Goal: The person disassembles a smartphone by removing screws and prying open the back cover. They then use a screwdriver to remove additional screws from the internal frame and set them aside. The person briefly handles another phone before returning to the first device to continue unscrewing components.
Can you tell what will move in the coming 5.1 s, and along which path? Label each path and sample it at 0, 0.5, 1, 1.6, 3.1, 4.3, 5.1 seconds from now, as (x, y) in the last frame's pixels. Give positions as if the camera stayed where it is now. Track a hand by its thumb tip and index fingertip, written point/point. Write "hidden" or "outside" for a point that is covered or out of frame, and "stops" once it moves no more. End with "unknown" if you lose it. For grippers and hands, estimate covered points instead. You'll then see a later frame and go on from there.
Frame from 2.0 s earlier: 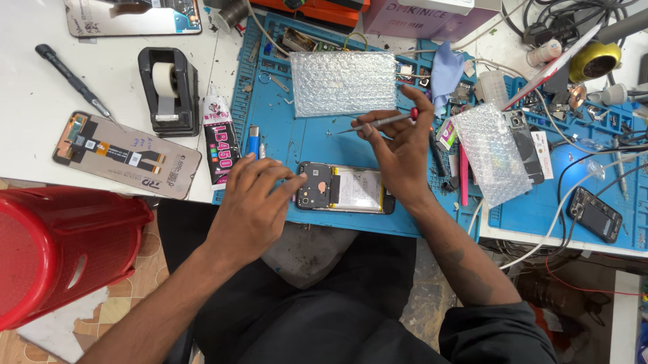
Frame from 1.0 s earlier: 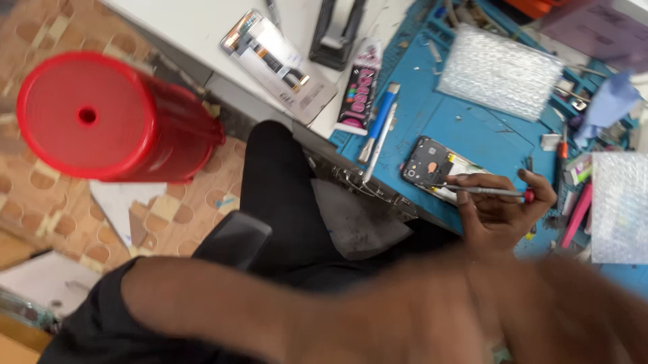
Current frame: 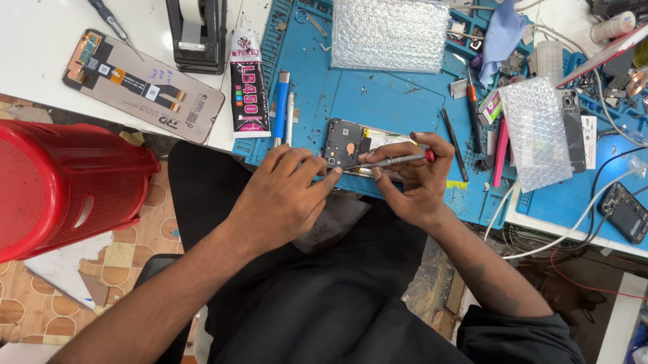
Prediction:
silver screwdriver with red cap: (395, 161) (396, 162) (396, 163) (401, 165) (371, 164) (453, 115) (457, 126)
left hand: (324, 192)/(335, 170) (323, 184)/(331, 163) (326, 188)/(335, 170) (327, 188)/(331, 165) (299, 164)/(312, 141) (306, 164)/(312, 143) (310, 164)/(313, 142)
right hand: (377, 170)/(413, 134) (378, 171)/(413, 136) (377, 171)/(412, 136) (379, 171)/(414, 142) (353, 170)/(377, 148) (422, 119)/(470, 81) (386, 177)/(401, 131)

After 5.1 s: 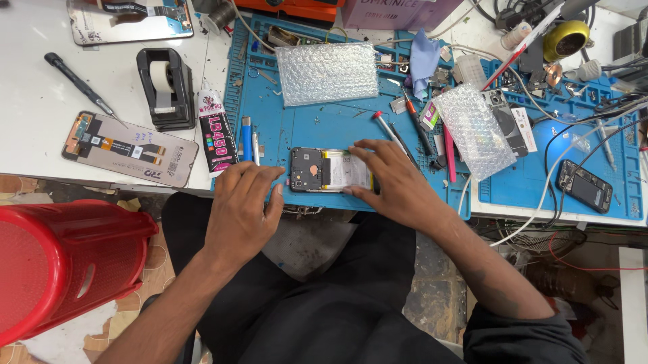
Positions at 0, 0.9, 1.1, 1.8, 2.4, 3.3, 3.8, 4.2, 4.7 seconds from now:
opened black smartphone: (335, 170) (338, 173) (340, 172) (346, 256) (317, 309) (313, 315) stops
left hand: (280, 189)/(280, 169) (276, 187)/(276, 166) (277, 181)/(273, 148) (313, 242)/(312, 227) (306, 279)/(305, 273) (303, 290)/(299, 286) (302, 290)/(300, 281) (303, 293)/(298, 286) (303, 294)/(299, 287)
right hand: (351, 190)/(355, 148) (335, 201)/(345, 155) (339, 201)/(344, 159) (360, 242)/(312, 248) (340, 296)/(330, 295) (337, 303)/(329, 302) stops

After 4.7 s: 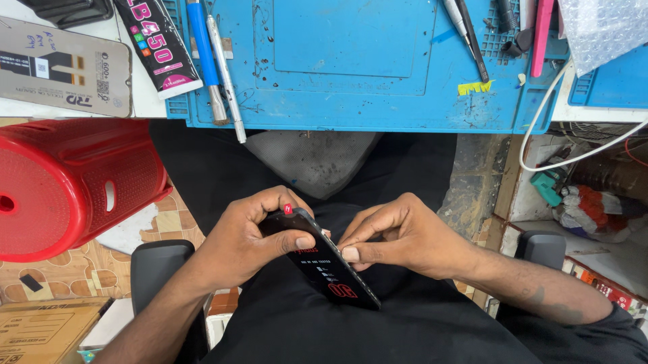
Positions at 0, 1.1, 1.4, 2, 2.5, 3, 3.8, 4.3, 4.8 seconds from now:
opened black smartphone: (324, 261) (324, 261) (324, 260) (323, 259) (323, 259) (323, 259) (315, 236) (308, 230) (308, 245)
left hand: (309, 241)/(307, 228) (311, 240)/(306, 227) (311, 238)/(308, 226) (311, 235)/(307, 226) (312, 236)/(305, 229) (312, 236)/(304, 229) (306, 202)/(303, 199) (302, 193)/(303, 191) (314, 217)/(318, 209)
right hand: (355, 253)/(341, 248) (354, 253)/(342, 248) (353, 252)/(342, 247) (354, 248)/(344, 244) (354, 248)/(344, 245) (354, 248)/(343, 245) (350, 248)/(337, 236) (347, 242)/(339, 240) (353, 259)/(338, 239)

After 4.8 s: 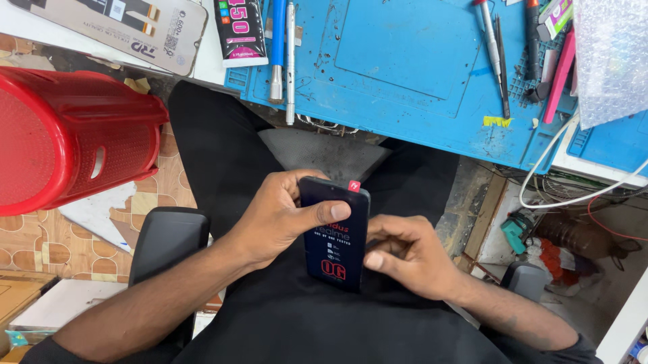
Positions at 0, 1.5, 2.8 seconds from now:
opened black smartphone: (333, 234) (399, 76) (405, 78)
silver screwdriver with red cap: (491, 42) (491, 42) outside
left hand: (342, 208)/(341, 203) (291, 152)/(293, 125) (384, 71)/(383, 10)
right hand: (365, 258)/(350, 238) (406, 122)/(410, 81) outside

